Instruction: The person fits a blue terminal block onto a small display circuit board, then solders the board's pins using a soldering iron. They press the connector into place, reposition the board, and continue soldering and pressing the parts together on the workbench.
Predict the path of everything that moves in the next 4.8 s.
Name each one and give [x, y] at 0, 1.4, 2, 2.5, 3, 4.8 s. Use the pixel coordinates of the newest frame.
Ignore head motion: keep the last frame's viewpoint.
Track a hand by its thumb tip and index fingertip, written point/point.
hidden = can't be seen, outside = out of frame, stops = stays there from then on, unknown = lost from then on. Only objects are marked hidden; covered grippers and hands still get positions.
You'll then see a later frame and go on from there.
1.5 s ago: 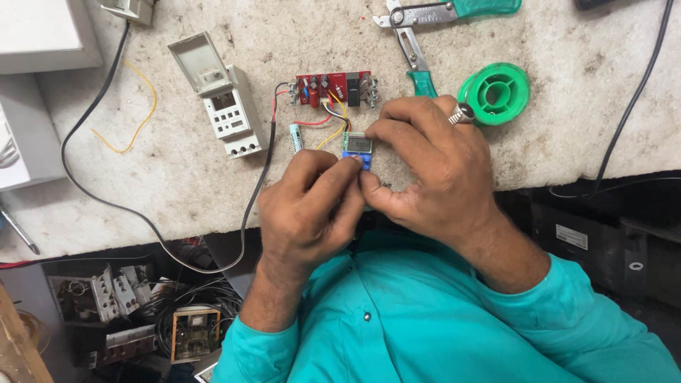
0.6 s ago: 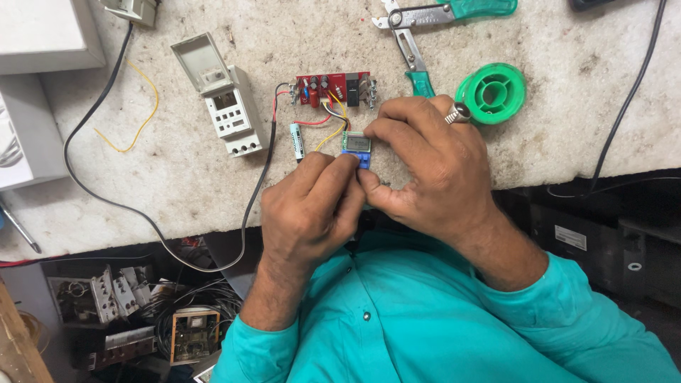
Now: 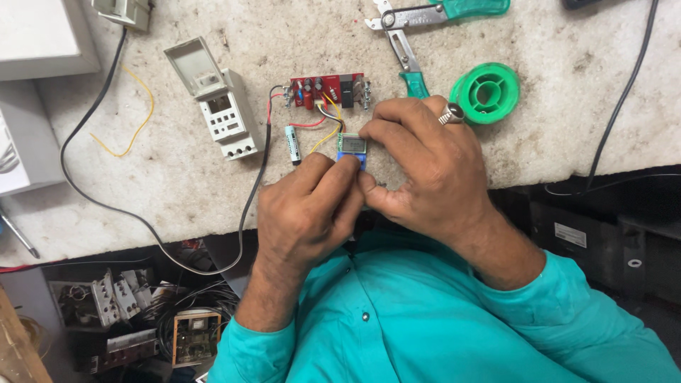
blue terminal block: [356, 160] [352, 172] [211, 153] stops
small green display circuit board: [352, 148] [353, 153] [349, 152] [350, 151] [360, 160] hidden
left hand: [360, 180]/[355, 158] [337, 170]/[335, 166] [199, 165]/[193, 159] [335, 171]/[328, 156] [342, 184]/[342, 177] [215, 274]/[213, 270]

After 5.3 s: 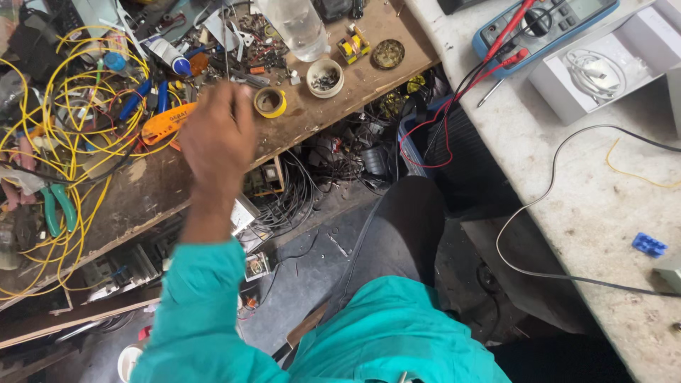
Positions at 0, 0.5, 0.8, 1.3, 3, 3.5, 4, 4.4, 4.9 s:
blue multimeter with leads: [541, 27] [541, 27] [541, 27] [559, 11] [521, 24] hidden hidden hidden hidden
left hand: [246, 90]/[240, 97] [251, 85]/[259, 84] [390, 101]/[389, 87] [517, 69]/[514, 4] [307, 153]/[298, 136] unknown

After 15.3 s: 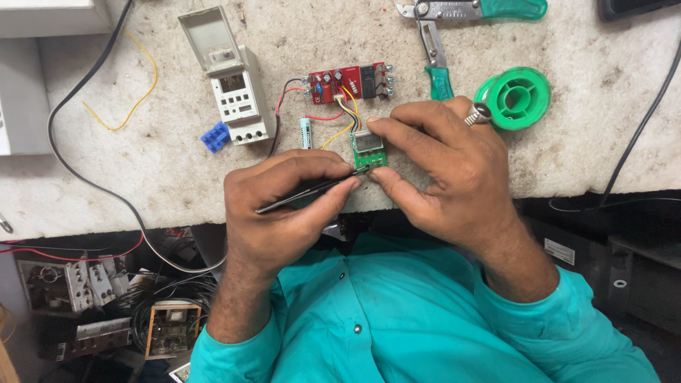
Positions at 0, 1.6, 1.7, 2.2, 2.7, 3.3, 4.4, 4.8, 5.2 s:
black metal tweezers: [312, 189] [312, 191] [312, 190] [290, 185] [294, 184] [299, 184] [297, 184] [296, 186] [292, 196]
left hand: [346, 185]/[340, 169] [348, 186]/[340, 170] [348, 185]/[340, 170] [329, 178]/[318, 165] [328, 177]/[319, 164] [335, 177]/[326, 164] [333, 177]/[326, 164] [333, 179]/[325, 166] [335, 190]/[320, 174]

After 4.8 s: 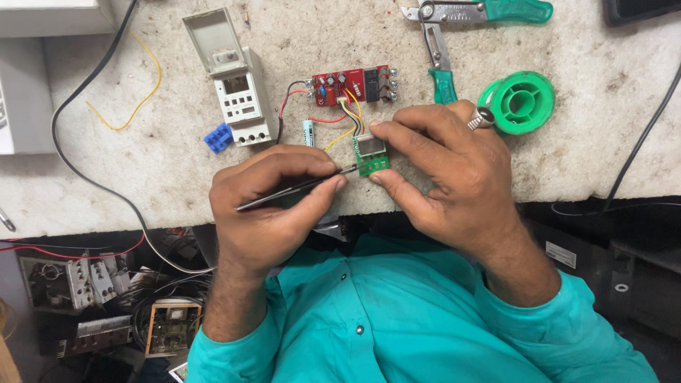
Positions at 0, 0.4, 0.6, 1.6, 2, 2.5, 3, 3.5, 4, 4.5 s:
blue terminal block: [219, 138] [219, 138] [219, 138] [219, 138] [219, 138] [219, 138] [227, 134] [289, 175] [312, 191] [340, 178]
small green display circuit board: [371, 153] [372, 153] [372, 153] [371, 154] [370, 155] [374, 151] [378, 146] stops
black metal tweezers: [298, 188] [294, 199] [295, 195] [299, 191] [297, 195] [139, 204] [140, 144] stops
left hand: [335, 181]/[327, 168] [337, 191]/[322, 176] [336, 187]/[325, 170] [336, 183]/[332, 167] [337, 187]/[330, 172] [188, 181]/[178, 148] [232, 150]/[224, 128] [281, 174]/[278, 158] [318, 192]/[306, 169] [326, 169]/[345, 144]
right hand: [376, 180]/[378, 127] [377, 177]/[379, 127] [377, 177]/[378, 127] [376, 178]/[377, 126] [377, 179]/[377, 128] [382, 173]/[381, 126] [380, 168]/[380, 117] [388, 163]/[384, 108] [388, 164]/[376, 108] [391, 168]/[372, 110]

